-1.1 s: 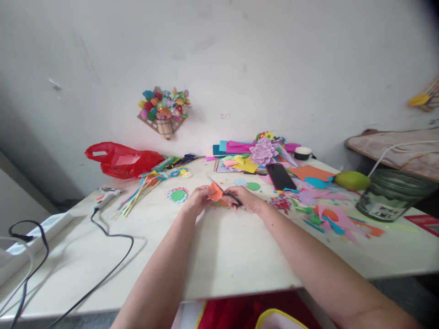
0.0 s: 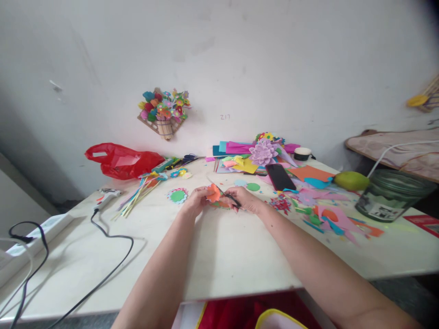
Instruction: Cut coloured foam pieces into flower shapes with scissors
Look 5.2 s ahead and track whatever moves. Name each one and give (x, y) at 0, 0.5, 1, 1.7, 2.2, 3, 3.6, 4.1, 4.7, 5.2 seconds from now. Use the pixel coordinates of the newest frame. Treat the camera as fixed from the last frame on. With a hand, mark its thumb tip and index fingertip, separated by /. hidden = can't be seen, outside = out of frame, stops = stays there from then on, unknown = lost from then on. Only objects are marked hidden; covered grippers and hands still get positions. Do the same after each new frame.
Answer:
orange foam flower piece: (214, 193) (214, 194) (220, 201) (215, 189) (212, 187) stops
left hand: (214, 192)/(214, 192) (214, 194)/(215, 194) (220, 201)/(219, 200) (216, 191)/(213, 191) (213, 189)/(211, 188) stops
right hand: (220, 201)/(224, 202) (222, 197)/(225, 197) (225, 196)/(224, 188) (226, 195)/(225, 190) (226, 195)/(228, 201) (227, 198)/(232, 203) stops

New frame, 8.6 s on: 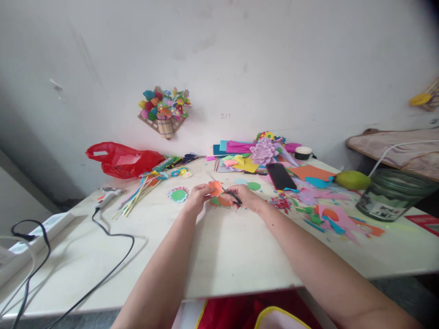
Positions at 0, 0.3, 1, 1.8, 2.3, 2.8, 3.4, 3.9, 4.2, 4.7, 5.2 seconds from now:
black-handled scissors: (226, 191) (227, 192) (232, 184) (230, 188) (227, 190) (225, 193) stops
orange foam flower piece: (215, 188) (215, 189) (221, 198) (218, 192) (212, 186) stops
left hand: (215, 189)/(213, 191) (214, 189)/(212, 190) (220, 198)/(221, 199) (219, 192)/(219, 191) (213, 188)/(214, 185) stops
right hand: (221, 197)/(227, 199) (221, 197)/(225, 200) (226, 191)/(228, 184) (225, 195)/(224, 188) (223, 194)/(226, 199) stops

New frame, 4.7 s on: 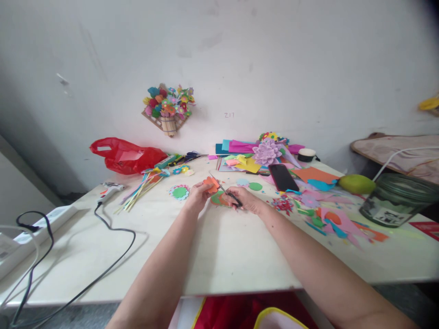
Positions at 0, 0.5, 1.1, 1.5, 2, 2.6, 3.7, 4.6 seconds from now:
orange foam flower piece: (211, 186) (211, 185) (211, 186) (212, 185) (215, 189) (214, 190) (214, 194) (218, 192)
left hand: (214, 185)/(216, 182) (213, 185)/(215, 182) (213, 186)/(215, 183) (214, 186)/(215, 182) (216, 187)/(213, 189) stops

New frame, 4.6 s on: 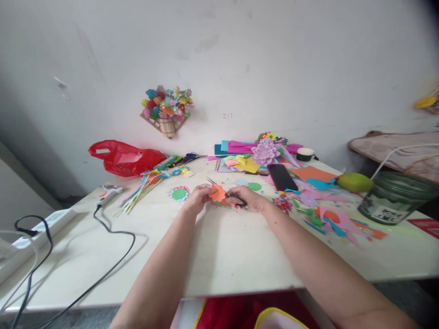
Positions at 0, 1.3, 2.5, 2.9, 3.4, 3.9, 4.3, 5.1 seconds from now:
orange foam flower piece: (217, 193) (213, 194) (216, 194) (218, 194) (217, 194) (216, 194) (217, 195) (222, 202)
left hand: (215, 190)/(213, 191) (214, 194)/(214, 192) (215, 192)/(214, 192) (216, 192)/(214, 192) (216, 192)/(214, 192) (215, 193)/(214, 192) (214, 194)/(212, 193) (221, 201)/(220, 200)
right hand: (227, 202)/(228, 203) (230, 203)/(232, 205) (228, 202)/(229, 204) (226, 202)/(227, 203) (227, 203)/(227, 203) (226, 200)/(225, 202) (225, 202)/(226, 203) (226, 197)/(225, 189)

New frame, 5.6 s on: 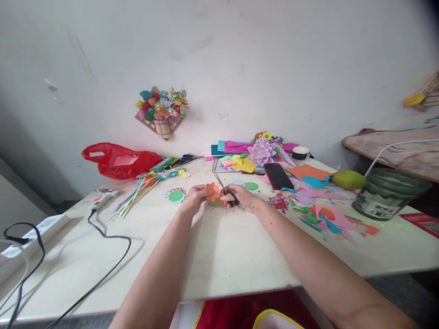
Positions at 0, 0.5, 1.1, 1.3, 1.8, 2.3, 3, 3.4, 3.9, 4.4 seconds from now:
right hand: (221, 199)/(222, 196) (223, 199)/(228, 204) (223, 203)/(227, 202) stops

